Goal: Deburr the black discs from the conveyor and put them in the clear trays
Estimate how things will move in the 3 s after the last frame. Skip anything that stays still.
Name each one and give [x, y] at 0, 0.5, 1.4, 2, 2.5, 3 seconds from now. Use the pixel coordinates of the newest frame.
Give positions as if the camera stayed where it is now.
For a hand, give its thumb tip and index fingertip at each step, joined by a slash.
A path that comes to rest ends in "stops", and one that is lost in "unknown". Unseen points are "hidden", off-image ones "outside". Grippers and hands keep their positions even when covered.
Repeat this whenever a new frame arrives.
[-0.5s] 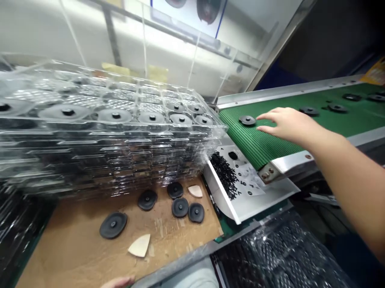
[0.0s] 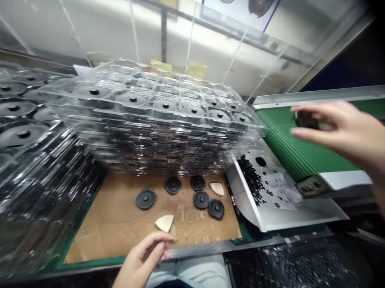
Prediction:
black disc: [306, 121] [177, 273] [140, 258] [156, 275] [161, 258] [156, 246]
beige triangular deburring pad: [165, 223] [165, 223] [120, 233] [154, 235] [155, 224] [189, 227]
left hand: [164, 243]/[171, 244] outside/[173, 239] [122, 254]/[138, 225] [150, 271]/[169, 242] [155, 255]/[168, 234] [141, 249]/[159, 220]
right hand: [303, 137]/[309, 109] [186, 247]/[174, 249] [119, 255]/[108, 246] [151, 251]/[131, 253] [165, 228]/[154, 226] [186, 235]/[180, 224]

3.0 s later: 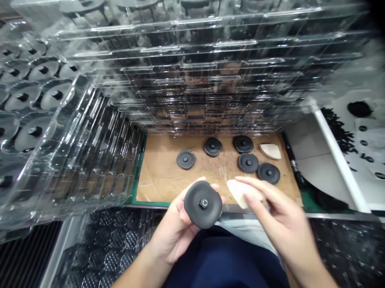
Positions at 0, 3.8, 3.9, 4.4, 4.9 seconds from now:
black disc: [203, 205] [195, 209] [192, 210] [195, 217] [200, 229]
beige triangular deburring pad: [242, 192] [204, 191] [211, 194] [239, 197] [211, 215]
left hand: [190, 213]/[203, 182] [187, 236]/[191, 183] [184, 239]/[187, 183] [177, 248]/[191, 188] [182, 258]/[205, 196]
right hand: [237, 200]/[228, 187] [219, 203]/[201, 189] [221, 200]/[206, 186] [234, 204]/[222, 188] [225, 237]/[203, 217]

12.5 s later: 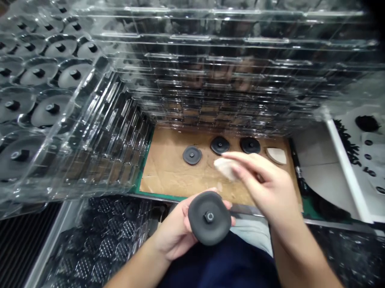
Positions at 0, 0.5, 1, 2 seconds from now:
black disc: [209, 218] [187, 194] [163, 190] [205, 244]
beige triangular deburring pad: [227, 168] [211, 180] [220, 177] [224, 194]
left hand: [205, 221]/[219, 194] [185, 203]/[191, 175] [148, 199]/[169, 171] [221, 272]/[210, 221]
right hand: [231, 172]/[217, 167] [209, 184]/[201, 174] [221, 179]/[220, 168] [216, 255]/[208, 241]

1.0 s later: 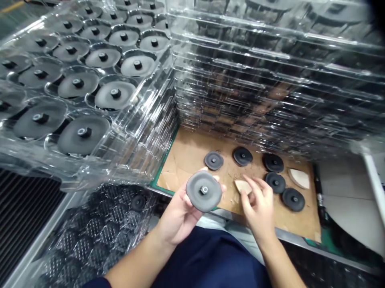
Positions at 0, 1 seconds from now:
black disc: [204, 190] [244, 254]
beige triangular deburring pad: [243, 187] [268, 208]
left hand: [194, 197]/[206, 172] [261, 287]/[248, 231]
right hand: [245, 190]/[243, 178] [257, 268]/[249, 253]

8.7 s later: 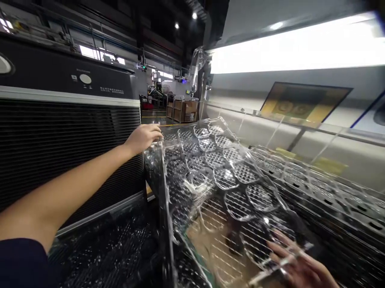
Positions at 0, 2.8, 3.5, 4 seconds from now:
beige triangular deburring pad: hidden outside outside [256, 284]
clear plastic tray: [220, 192] [220, 159] stops
black disc: hidden outside [257, 285] [248, 255]
left hand: [161, 137]/[162, 139] [271, 279]/[272, 255] [257, 269]/[258, 271] [244, 246]/[246, 250]

